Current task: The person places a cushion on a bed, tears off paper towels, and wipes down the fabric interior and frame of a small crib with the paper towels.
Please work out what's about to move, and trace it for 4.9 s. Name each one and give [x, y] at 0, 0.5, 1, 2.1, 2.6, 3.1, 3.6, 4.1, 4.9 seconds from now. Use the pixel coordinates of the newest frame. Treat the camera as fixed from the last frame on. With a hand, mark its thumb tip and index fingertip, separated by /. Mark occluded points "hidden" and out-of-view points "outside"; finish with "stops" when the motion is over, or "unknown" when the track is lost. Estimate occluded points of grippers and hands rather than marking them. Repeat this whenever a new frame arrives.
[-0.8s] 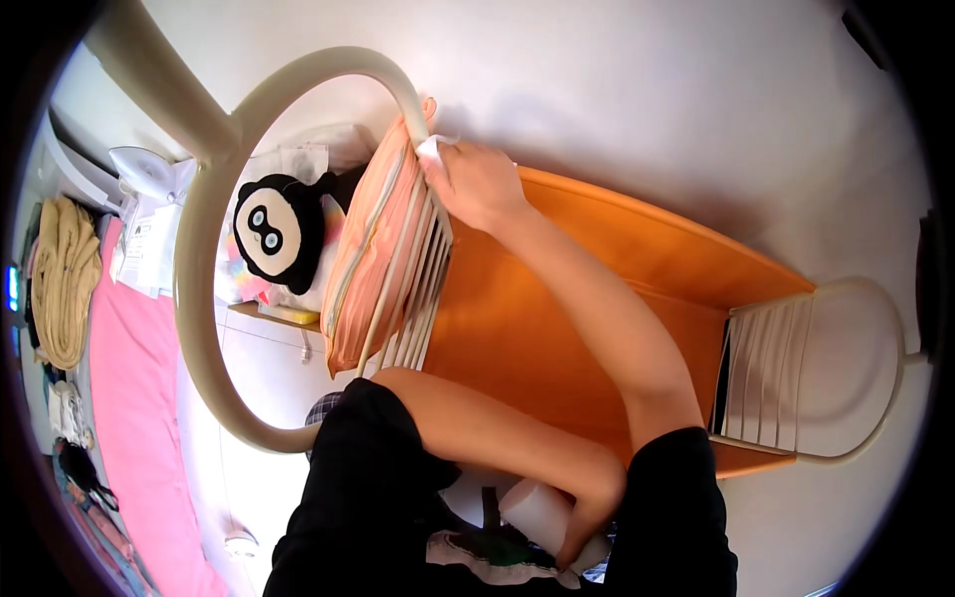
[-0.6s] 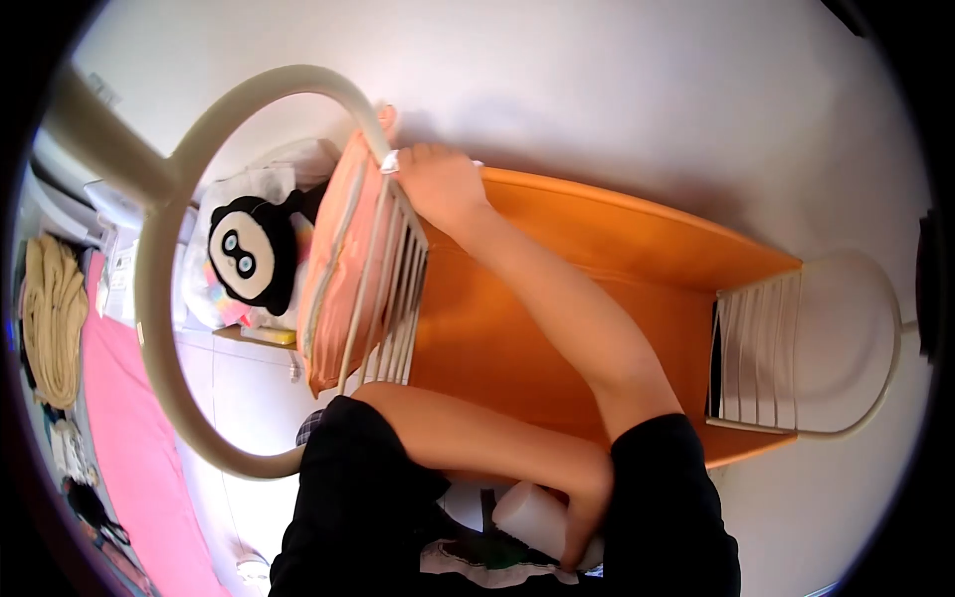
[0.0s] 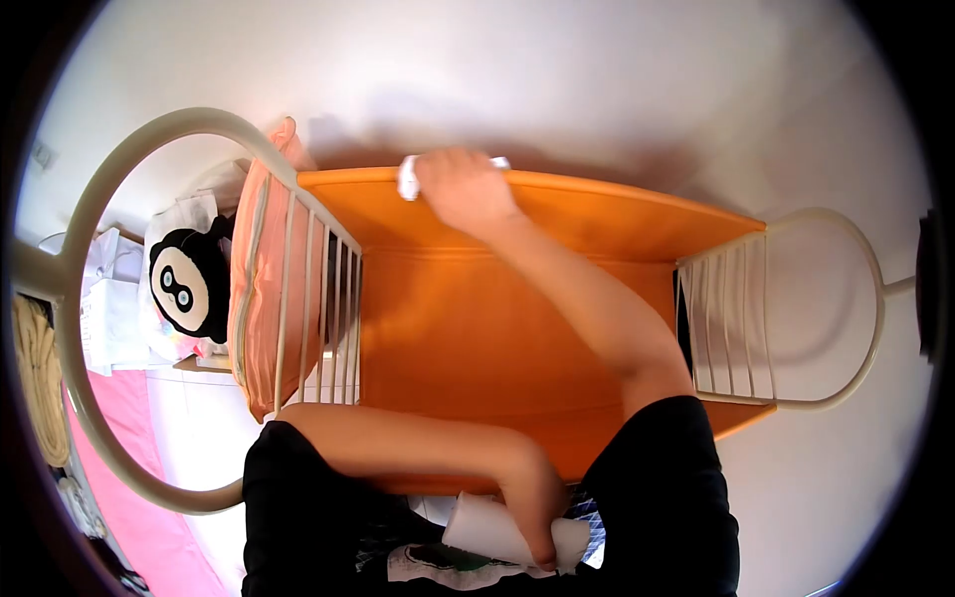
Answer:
crumpled white paper towel: [415, 175] [674, 203] [752, 212] [272, 222] [282, 233] [283, 426] [292, 353] [291, 239] [271, 439]
white paper towel roll: [504, 533] [503, 530] [519, 532] [243, 543] [236, 552] [235, 551] [242, 551] [238, 546] [234, 548]
left hand: [544, 572]/[529, 540] [546, 564]/[521, 544] [557, 576]/[530, 547] [274, 590]/[216, 502] outside/[232, 518] outside/[231, 518] outside/[238, 524] outside/[227, 516] outside/[230, 518]
right hand: [437, 179]/[434, 173] [671, 205]/[680, 197] [750, 211]/[751, 213] [284, 217]/[283, 199] [289, 228]/[281, 228] [281, 426]/[276, 421] [287, 353]/[288, 349] [295, 233]/[284, 231] [301, 446]/[280, 444]

